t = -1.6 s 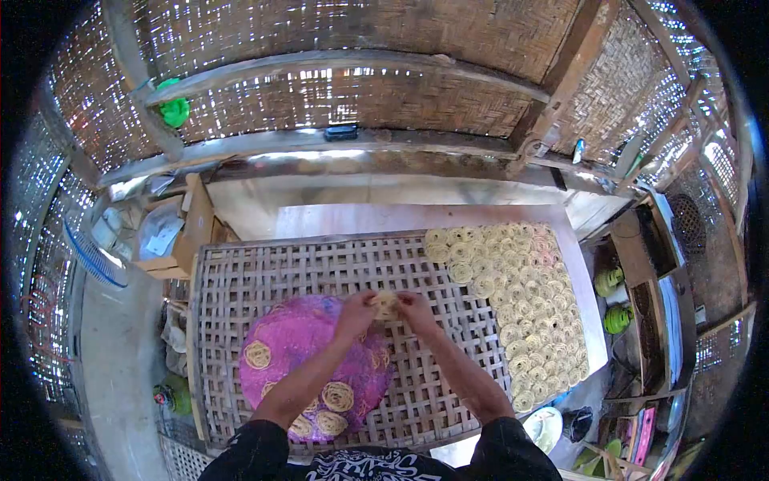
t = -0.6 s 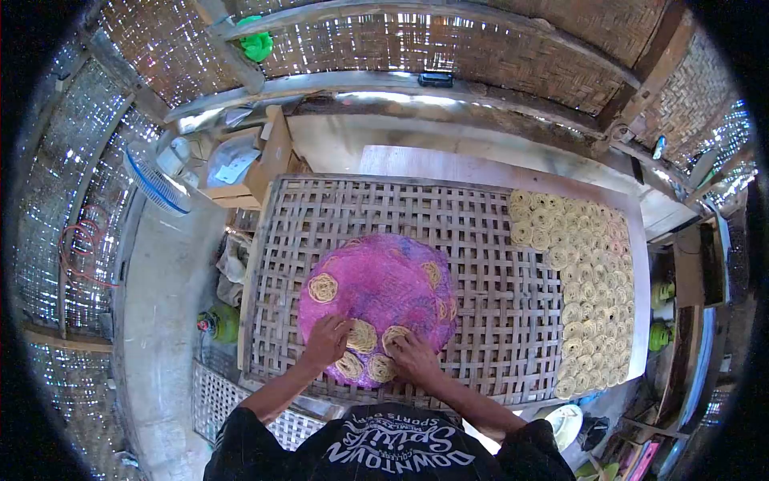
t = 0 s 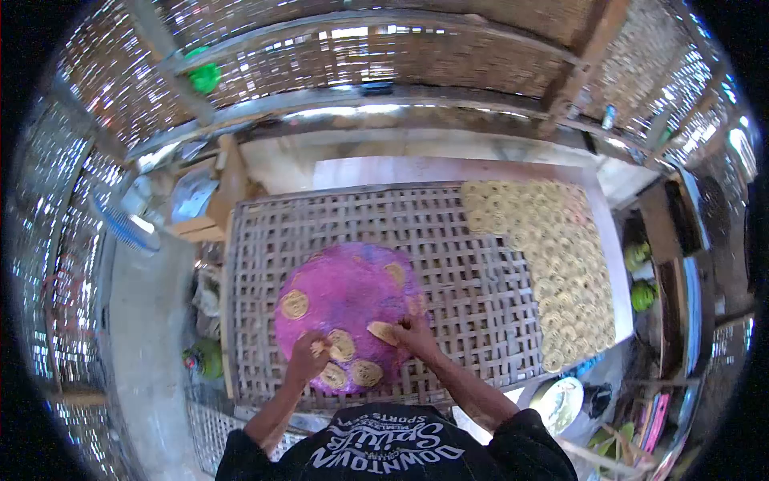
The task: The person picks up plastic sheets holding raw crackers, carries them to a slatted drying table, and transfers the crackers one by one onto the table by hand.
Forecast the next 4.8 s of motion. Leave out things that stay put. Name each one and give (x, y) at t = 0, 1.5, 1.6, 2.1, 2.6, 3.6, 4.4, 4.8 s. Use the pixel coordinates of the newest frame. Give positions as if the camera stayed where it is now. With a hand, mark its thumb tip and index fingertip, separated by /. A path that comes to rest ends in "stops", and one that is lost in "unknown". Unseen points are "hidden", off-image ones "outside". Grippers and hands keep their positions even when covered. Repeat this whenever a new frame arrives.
yellow spiral cracker: (383, 332) (483, 238) stops
yellow spiral cracker: (294, 304) (300, 303) (298, 306) (320, 265) (516, 258) (522, 257) stops
yellow spiral cracker: (340, 345) (340, 345) (340, 345) (340, 345) (364, 350) (420, 359) (515, 259) (515, 259)
yellow spiral cracker: (367, 373) (367, 373) (367, 373) (367, 373) (367, 373) hidden (376, 382) (470, 321)
left hand: (325, 352)/(325, 341) (315, 302)/(304, 287) (309, 308)/(300, 296) (326, 272)/(325, 267) (454, 283)/(460, 257) (415, 360)/(419, 336) (373, 388)/(374, 378) (476, 344)/(478, 322)
right hand: (396, 328)/(397, 330) (482, 243)/(498, 229) (474, 249)/(490, 234) (427, 285)/(431, 271) (515, 257)/(515, 255) (421, 334)/(409, 338) (495, 282)/(503, 273) (460, 314)/(453, 313)

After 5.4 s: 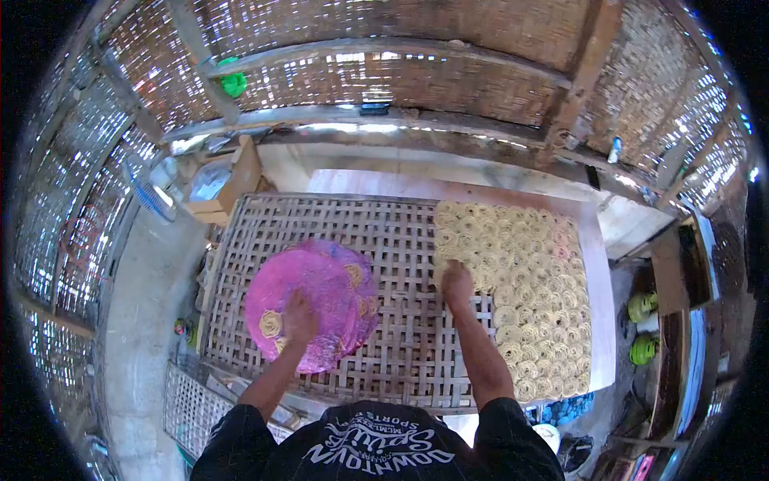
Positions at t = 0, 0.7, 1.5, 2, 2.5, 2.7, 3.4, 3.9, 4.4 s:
round purple plastic sheet: (310, 303) (310, 303) (310, 303) (310, 303) (310, 303) (310, 303) (308, 308) (246, 311) (238, 306)
yellow spiral cracker: (270, 323) (265, 329) (479, 306) (487, 299) hidden hidden hidden hidden hidden
yellow spiral cracker: (282, 346) (282, 346) (298, 356) (312, 374) (464, 302) (466, 297) hidden hidden hidden
left hand: (317, 311)/(311, 292) (268, 331)/(267, 322) (294, 358)/(297, 344) (314, 373)/(314, 362) (417, 324)/(430, 301) (391, 299)/(392, 274) (283, 265)/(281, 259) (206, 310)/(195, 303) (326, 316)/(332, 297)
right hand: (448, 273)/(452, 261) (329, 350)/(333, 340) (481, 304)/(484, 299) (441, 321)/(448, 321) (466, 298)/(469, 293) (470, 296)/(479, 288) (408, 342)/(418, 335) (331, 346)/(335, 337) (317, 347)/(327, 342)

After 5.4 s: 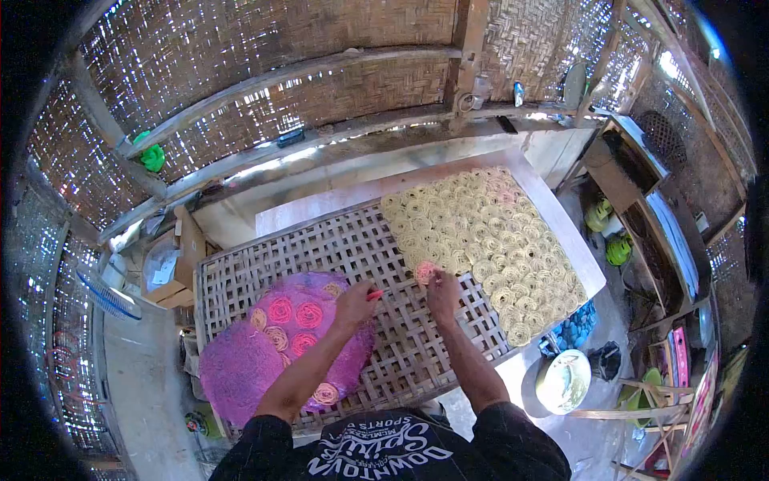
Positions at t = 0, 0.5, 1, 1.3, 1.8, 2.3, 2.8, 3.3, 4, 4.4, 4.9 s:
bright pink spiral cracker: (374, 295) (459, 278) (469, 277) stops
bright pink spiral cracker: (309, 315) (312, 313) (316, 311) (392, 321) (450, 284) stops
bright pink spiral cracker: (304, 344) (304, 344) (304, 344) (304, 344) (305, 348) (393, 327) (433, 290) stops
left hand: (379, 302)/(376, 292) (331, 308)/(330, 292) (316, 318)/(316, 304) (363, 344)/(367, 324) (302, 346)/(301, 338) (384, 343)/(384, 324) outside outside outside outside (304, 374)/(304, 355)
right hand: (430, 276)/(435, 272) (463, 277)/(463, 273) (429, 303)/(435, 296) (393, 316)/(387, 317) (452, 282)/(460, 280) (396, 315)/(388, 319) (435, 290)/(444, 281) (426, 315)/(434, 305) (390, 352)/(395, 342) (331, 390)/(328, 377) (325, 393)/(325, 382)

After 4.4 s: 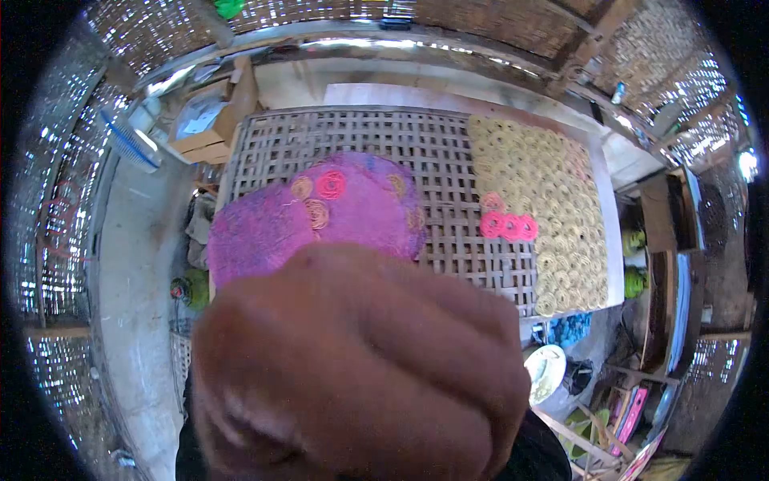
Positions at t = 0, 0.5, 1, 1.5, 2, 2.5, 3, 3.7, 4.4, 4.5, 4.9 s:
pale peach spiral cracker: hidden (345, 291) (341, 292) (402, 287) (537, 254) (531, 247) stops
pale peach spiral cracker: (341, 261) (342, 262) (334, 268) (349, 247) (414, 260) (501, 269) (513, 249) stops
left hand: outside/(467, 465) (336, 263)/(344, 241) (331, 265)/(331, 257) (346, 246)/(345, 241) (416, 258)/(411, 250) (497, 287)/(497, 275) (441, 277)/(439, 259) (328, 205)/(315, 191) (357, 181)/(353, 175) (380, 190)/(377, 183) (453, 254)/(452, 246)
right hand: (359, 290)/(360, 274) (351, 291)/(354, 279) (349, 301)/(350, 292) (420, 285)/(419, 279) (537, 251)/(537, 250) (510, 270)/(500, 270) (513, 247)/(514, 247) (490, 268)/(501, 263) (454, 299)/(465, 290) (453, 301)/(467, 292) (463, 286)/(465, 276)

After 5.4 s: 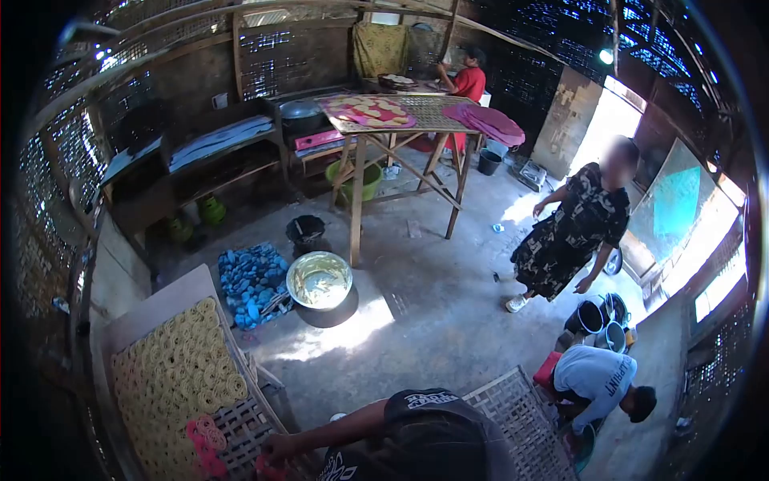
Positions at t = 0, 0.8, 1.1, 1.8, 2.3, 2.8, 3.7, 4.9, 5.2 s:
bright pink spiral cracker: (267, 467) (276, 464) (256, 441) (223, 458) stops
pale peach spiral cracker: outside outside outside outside outside hidden (247, 469) (214, 422) (214, 422)
pale peach spiral cracker: outside outside outside outside outside outside outside outside (223, 441)
left hand: (265, 443)/(261, 441) (272, 474)/(271, 470) outside outside outside unknown
right hand: (269, 465)/(267, 463) (273, 462)/(267, 458) (250, 444)/(250, 441) (230, 459)/(222, 448) (269, 479)/(259, 476) outside (249, 465)/(246, 463) (254, 477)/(254, 476) (223, 435)/(220, 431)

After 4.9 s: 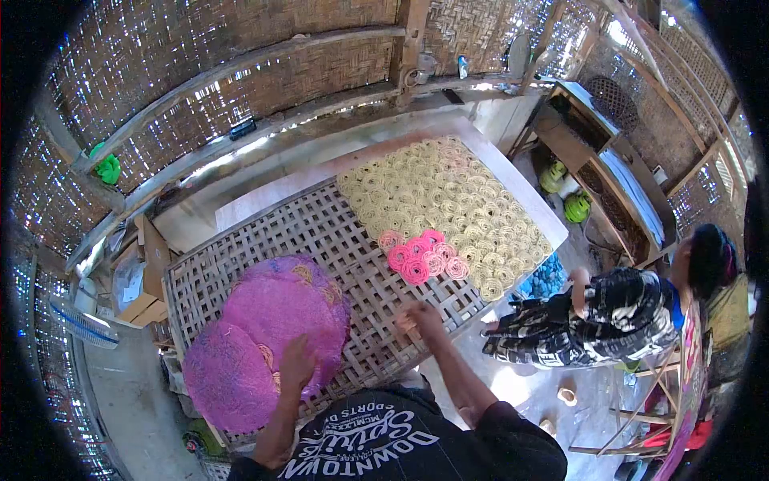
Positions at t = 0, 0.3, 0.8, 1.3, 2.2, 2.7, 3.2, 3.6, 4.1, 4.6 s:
pale peach spiral cracker: (406, 320) (443, 279) (443, 278) (443, 278) hidden hidden hidden hidden hidden hidden
pale peach spiral cracker: hidden hidden (287, 392) (359, 355) (429, 287) stops
pale peach spiral cracker: (266, 356) (266, 356) (266, 356) (266, 356) (259, 353) (318, 340) (456, 288) (467, 285) (468, 292) (468, 292)
pale peach spiral cracker: hidden hidden hidden hidden hidden hidden hidden hidden (252, 392) (344, 358)
left hand: (316, 354)/(309, 337) (292, 388)/(291, 371) (290, 393)/(288, 382) (356, 375)/(357, 357) (262, 355)/(256, 351) (296, 336)/(300, 331) (273, 376)/(261, 367) (262, 372)/(255, 364) (252, 373)/(244, 369) (339, 352)/(337, 347)
right hand: (408, 309)/(405, 307) (442, 275)/(443, 271) (410, 308)/(416, 301) (357, 343)/(352, 346) (411, 303)/(419, 289) (342, 338)/(339, 333) (459, 289)/(460, 285) (467, 287)/(476, 279) (428, 321)/(431, 313) (385, 350)/(377, 339)

